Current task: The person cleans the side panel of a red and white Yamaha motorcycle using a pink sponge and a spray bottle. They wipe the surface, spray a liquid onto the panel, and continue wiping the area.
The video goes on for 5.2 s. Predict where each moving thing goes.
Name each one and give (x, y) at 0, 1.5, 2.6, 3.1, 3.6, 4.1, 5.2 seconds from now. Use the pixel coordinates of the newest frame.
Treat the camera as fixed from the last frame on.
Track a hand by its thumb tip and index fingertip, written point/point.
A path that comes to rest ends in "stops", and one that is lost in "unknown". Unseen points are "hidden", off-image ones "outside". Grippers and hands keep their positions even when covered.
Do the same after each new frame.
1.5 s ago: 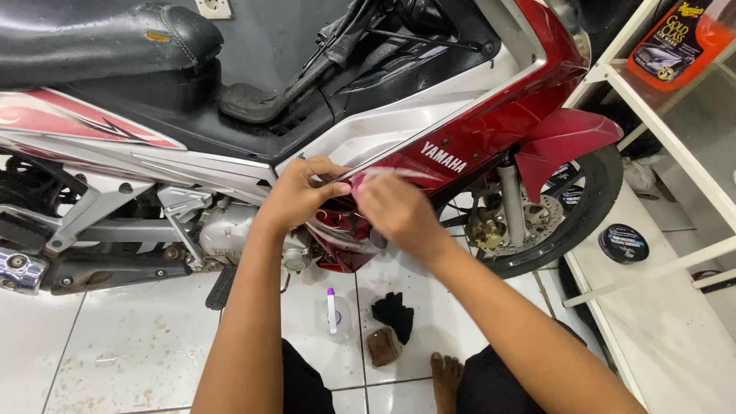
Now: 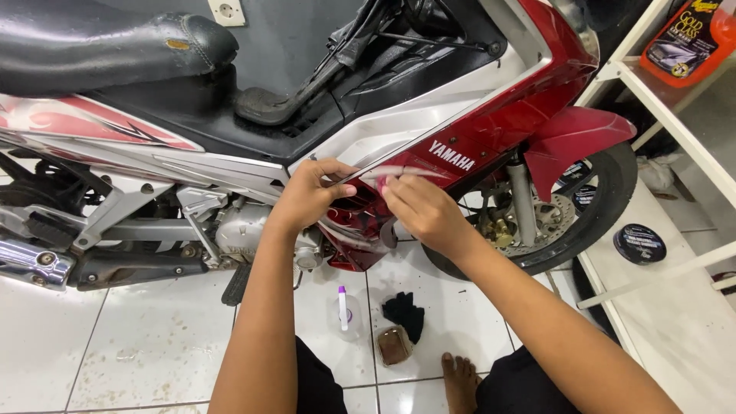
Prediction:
small pink sponge: (382, 183) (440, 141) (455, 160) (468, 147) (417, 180) (442, 160) (478, 160)
left hand: (360, 192)/(359, 174) (393, 164)/(370, 174) (393, 164)/(371, 175) stops
right hand: (388, 192)/(383, 190) (432, 147)/(437, 151) (449, 164)/(453, 173) (461, 153)/(464, 158) (415, 180)/(417, 190) (439, 168)/(441, 176) (475, 159)/(477, 171)

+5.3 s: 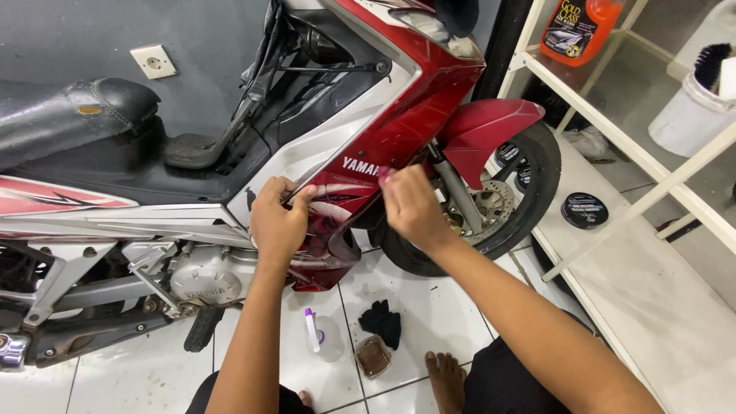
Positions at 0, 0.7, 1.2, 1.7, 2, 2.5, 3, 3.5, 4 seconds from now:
small pink sponge: (385, 174) (399, 174) (416, 165) (381, 188) (376, 191) (360, 189) (353, 166) (333, 194) (339, 181)
right hand: (382, 181)/(385, 188) (394, 176)/(398, 183) (412, 162)/(418, 172) (380, 193)/(383, 202) (374, 195)/(377, 204) (357, 192)/(357, 197) (351, 167)/(357, 180) (328, 201)/(329, 210) (338, 185)/(338, 195)

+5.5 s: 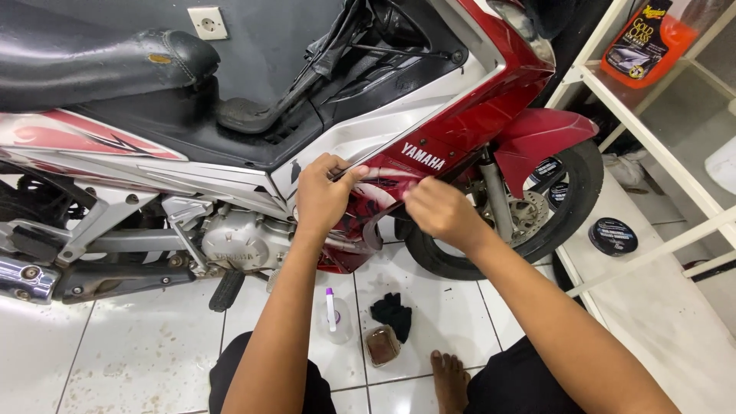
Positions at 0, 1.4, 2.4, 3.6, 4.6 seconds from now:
small pink sponge: (411, 186) (432, 163) (389, 170) (382, 142) (351, 190)
left hand: (367, 168)/(353, 174) (366, 169)/(351, 174) (338, 183)/(334, 178) (320, 200)/(319, 185) (318, 199)/(320, 187)
right hand: (399, 189)/(406, 203) (430, 168)/(432, 176) (388, 171)/(386, 183) (378, 145)/(382, 155) (352, 196)/(360, 204)

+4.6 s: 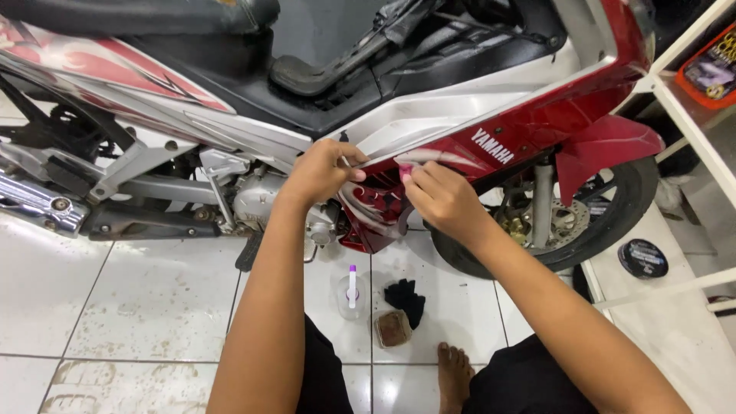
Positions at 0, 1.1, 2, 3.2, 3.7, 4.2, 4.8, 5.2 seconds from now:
small pink sponge: (406, 171) (410, 173) (413, 171) (436, 189) (423, 184) (399, 162) (393, 158) (371, 166)
left hand: (365, 174)/(369, 163) (365, 178)/(369, 164) (364, 177)/(368, 165) (364, 173)/(368, 164) (365, 175)/(368, 163) (340, 194)/(349, 179) stops
right hand: (406, 178)/(412, 187) (413, 189)/(415, 190) (416, 182)/(415, 184) (439, 197)/(438, 200) (425, 195)/(427, 198) (400, 174)/(397, 168) (393, 161)/(391, 173) (377, 169)/(371, 169)

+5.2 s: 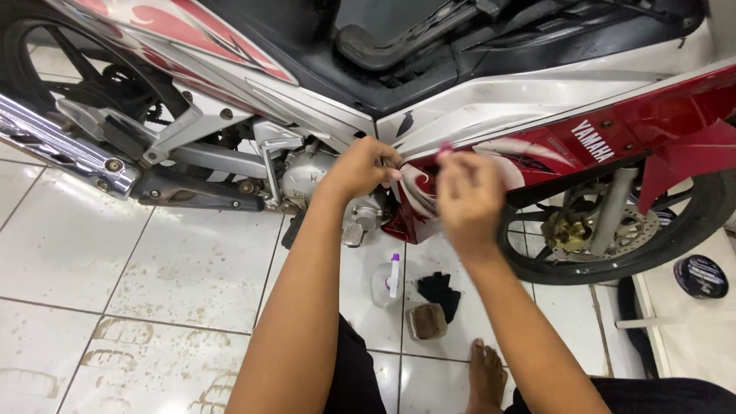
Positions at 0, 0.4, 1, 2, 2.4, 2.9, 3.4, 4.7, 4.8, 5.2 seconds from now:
small pink sponge: (444, 153) (431, 155) (455, 155) (412, 170) (409, 170) (408, 169) (409, 183) (409, 185) (411, 190) (405, 202)
left hand: (399, 176)/(404, 169) (400, 176)/(404, 171) (399, 175)/(404, 172) (376, 174)/(408, 177) (398, 164)/(403, 172) (408, 147)/(401, 167) (408, 147)/(399, 167) (412, 142)/(400, 168) (413, 144)/(399, 169) (410, 156)/(398, 172)
right hand: (449, 157)/(444, 155) (432, 159)/(423, 159) (457, 166)/(451, 165) (408, 177)/(405, 178) (406, 178)/(403, 179) (407, 178)/(404, 178) (410, 191)/(405, 194) (409, 198)/(404, 196) (413, 202)/(407, 201) (412, 210)/(407, 210)

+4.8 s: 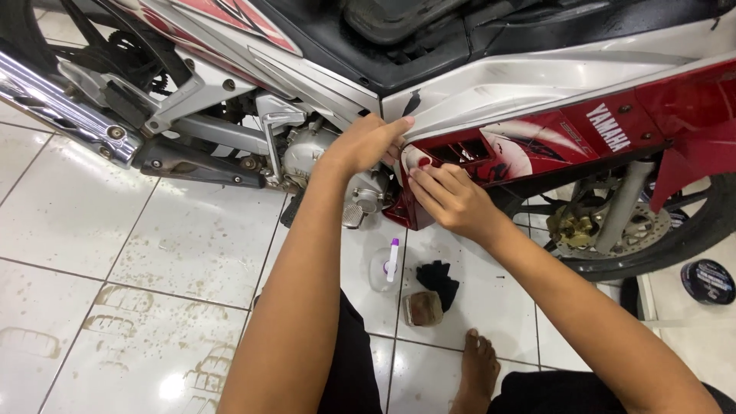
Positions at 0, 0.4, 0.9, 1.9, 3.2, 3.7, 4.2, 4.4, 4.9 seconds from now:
small pink sponge: (414, 171) (408, 184) (403, 191) (404, 208) (415, 179) (408, 171) (399, 169) (403, 213) (404, 216)
left hand: (419, 122)/(404, 150) (416, 137)/(403, 154) (420, 134)/(399, 160) (418, 133)/(398, 160) (424, 136)/(422, 141) (423, 134)/(421, 138) (426, 139)/(426, 141) (428, 136)/(430, 139) (429, 135)/(432, 135)
right hand: (416, 184)/(410, 183) (414, 193)/(409, 193) (404, 196)/(402, 196) (404, 214)/(405, 216) (416, 193)/(414, 191) (410, 183)/(406, 181) (399, 181)/(397, 179) (401, 220)/(400, 222) (404, 223)/(404, 225)

